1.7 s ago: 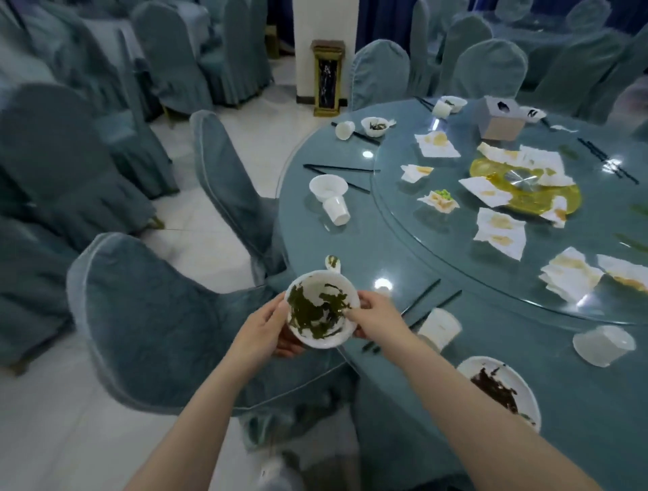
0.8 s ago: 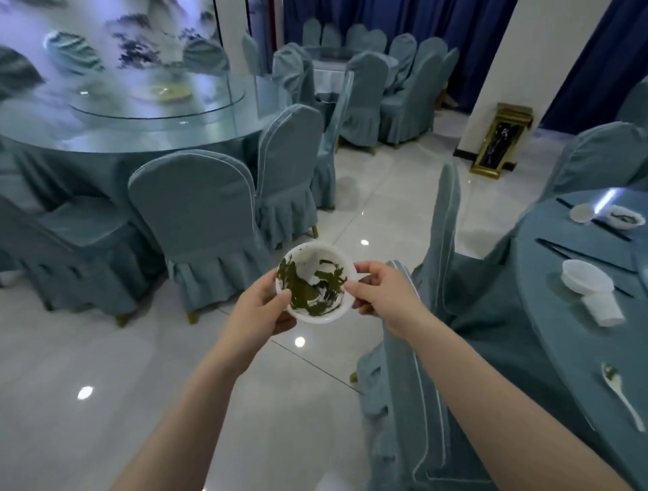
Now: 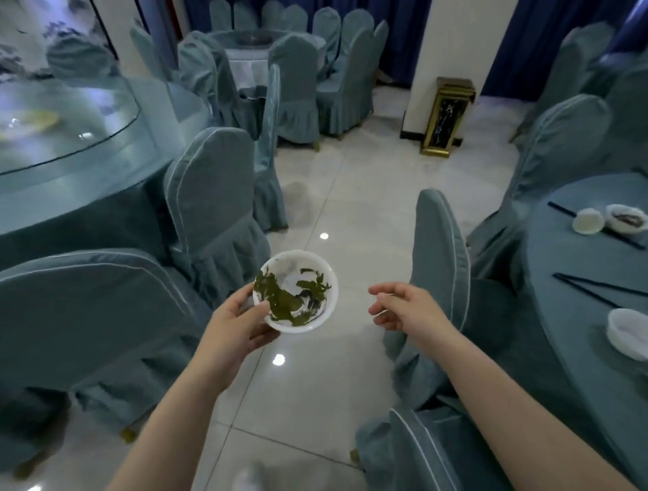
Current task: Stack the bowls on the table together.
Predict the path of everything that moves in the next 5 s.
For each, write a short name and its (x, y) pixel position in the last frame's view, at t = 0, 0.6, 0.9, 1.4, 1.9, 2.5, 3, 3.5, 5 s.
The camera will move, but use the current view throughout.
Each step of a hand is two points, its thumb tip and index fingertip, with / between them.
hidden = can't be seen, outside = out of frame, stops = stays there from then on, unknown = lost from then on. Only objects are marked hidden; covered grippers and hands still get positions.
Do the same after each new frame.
white bowl with green smears: (296, 292) (440, 182) (500, 183) (524, 177) (512, 156) (478, 116) (499, 112) (560, 136) outside
clean white bowl: (630, 333) (630, 333) (630, 333) (640, 331) (579, 228) (482, 127) hidden hidden hidden
left hand: (270, 303)/(268, 282) (414, 180)/(423, 167) (477, 175)/(486, 169) (509, 170)/(514, 169) (496, 149)/(503, 150) (465, 109)/(475, 112) (489, 108)/(502, 96) (551, 124)/(561, 124) outside
right hand: (379, 297)/(370, 292) (501, 265)/(494, 260) (561, 291)/(553, 289) (628, 332)/(608, 338) (557, 239)/(558, 240) (487, 120)/(493, 129) (522, 116)/(510, 120) (564, 143)/(566, 144) outside

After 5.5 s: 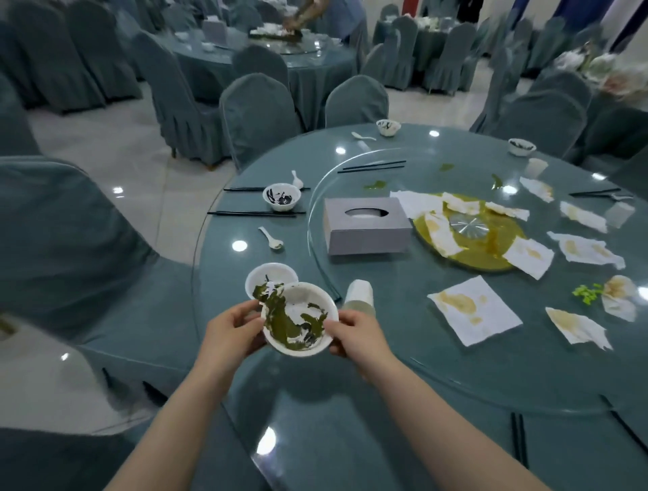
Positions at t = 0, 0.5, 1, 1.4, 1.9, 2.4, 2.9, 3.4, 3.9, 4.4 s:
white bowl with green smears: (300, 319) (223, 319) (143, 356) outside hidden hidden hidden hidden hidden hidden
white bowl with green sauce patches: (270, 280) (272, 284) (255, 290) (129, 315) outside outside outside outside outside outside
left hand: (265, 318)/(266, 303) (203, 334)/(199, 324) (116, 379)/(107, 360) outside unknown
right hand: (325, 324)/(318, 320) (281, 286)/(282, 294) (270, 298)/(272, 291) (138, 340)/(131, 332) outside unknown

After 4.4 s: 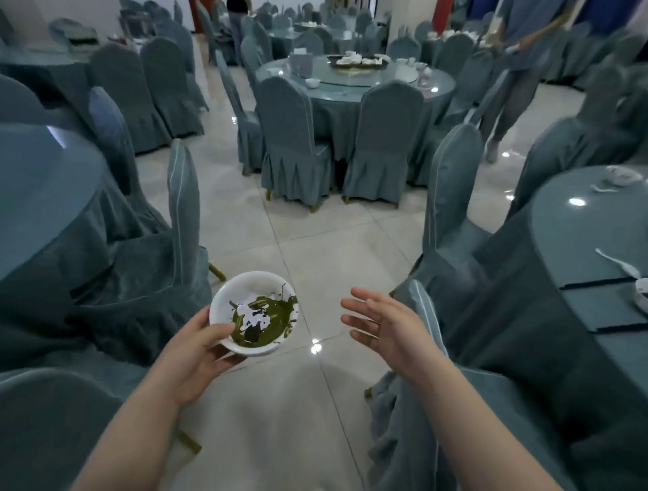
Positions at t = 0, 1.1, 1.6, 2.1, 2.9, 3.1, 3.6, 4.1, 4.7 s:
white bowl with green sauce patches: (254, 313) (439, 185) (499, 173) (543, 179) (584, 196) (581, 193) (552, 167) hidden hidden
white bowl with black sauce: (642, 294) (642, 294) (642, 294) (642, 294) outside outside (574, 178) (508, 134) (433, 115)
left hand: (236, 328)/(237, 305) (426, 183)/(432, 181) (485, 170)/(493, 170) (531, 175)/(538, 174) (571, 193)/(578, 191) (569, 190)/(574, 188) (554, 174)/(565, 167) (498, 118)/(504, 122) (424, 111)/(430, 106)
right hand: (366, 303)/(354, 294) (495, 235)/(494, 231) (535, 250)/(535, 247) (589, 275)/(592, 280) outside outside (592, 183)/(594, 179) (519, 133)/(521, 125) (450, 106)/(445, 109)

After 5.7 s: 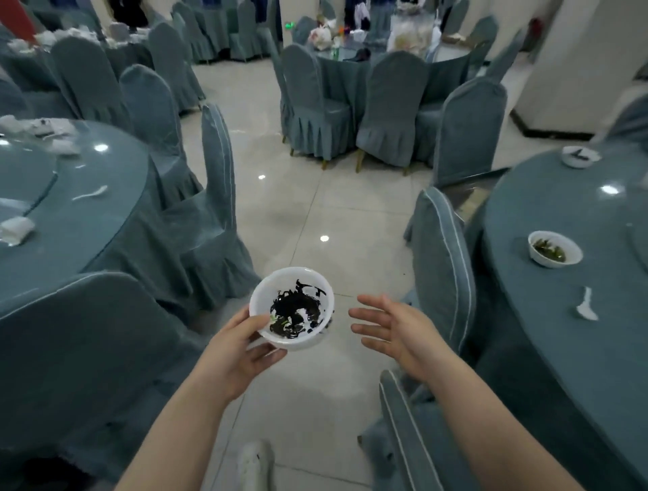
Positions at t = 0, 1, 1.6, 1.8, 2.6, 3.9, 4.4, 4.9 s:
white bowl with black sauce: (292, 307) (430, 131) (470, 130) (462, 127) (430, 95) hidden hidden hidden
white bowl with green and black sauce: (554, 249) (554, 249) (544, 239) (527, 199) (450, 102) (553, 114) (583, 150) (579, 147)
white bowl with thick green sauce: (580, 156) (580, 156) (580, 156) (580, 156) (580, 156) (570, 156) (619, 159) (608, 134)
left hand: (269, 320)/(275, 303) (416, 149)/(421, 145) (453, 145)/(459, 142) (448, 142)/(453, 140) (436, 105)/(440, 103) (543, 112)/(548, 113) (572, 149)/(574, 151) (584, 146)/(588, 148)
right hand: (381, 293)/(359, 298) (522, 242)/(518, 244) (537, 250)/(540, 252) (519, 210)/(518, 212) (458, 105)/(465, 100) (575, 163)/(576, 167) (622, 170)/(617, 171) (619, 142)/(613, 143)

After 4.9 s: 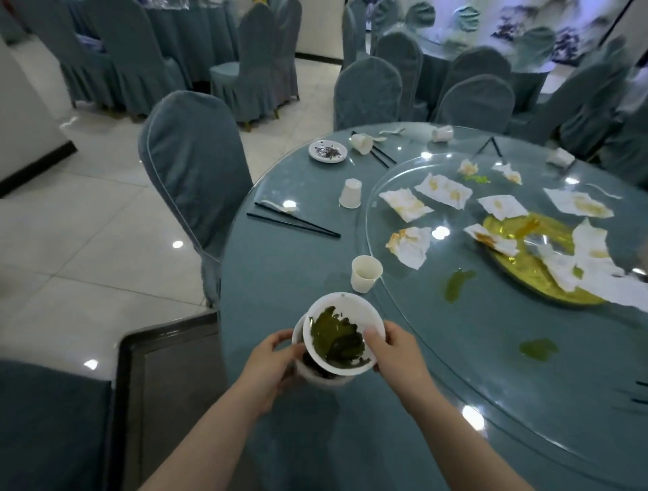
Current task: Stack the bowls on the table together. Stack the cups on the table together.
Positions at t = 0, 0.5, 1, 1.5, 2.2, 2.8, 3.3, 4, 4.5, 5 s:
white bowl with thick green sauce: (343, 333) (85, 369) hidden hidden outside outside (104, 102) (261, 150) (308, 160) (309, 159)
left hand: (305, 347)/(301, 334) (27, 395)/(28, 365) unknown
right hand: (365, 327)/(358, 333) (120, 350)/(89, 337) unknown

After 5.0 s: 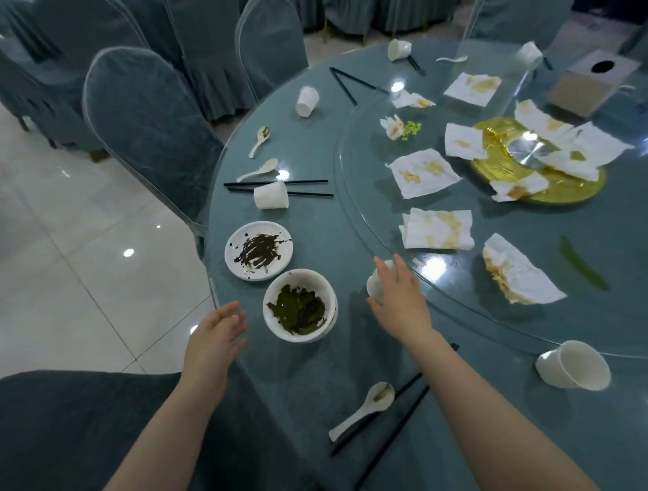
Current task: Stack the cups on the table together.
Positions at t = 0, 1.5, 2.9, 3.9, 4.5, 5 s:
white cup: (381, 282) (380, 372) outside outside outside (92, 93)
white cup: (573, 366) (573, 366) hidden outside outside (95, 83)
left hand: (233, 315)/(239, 304) (393, 391)/(378, 359) outside outside outside (88, 96)/(97, 78)
right hand: (375, 293)/(378, 259) (544, 379)/(561, 371) unknown

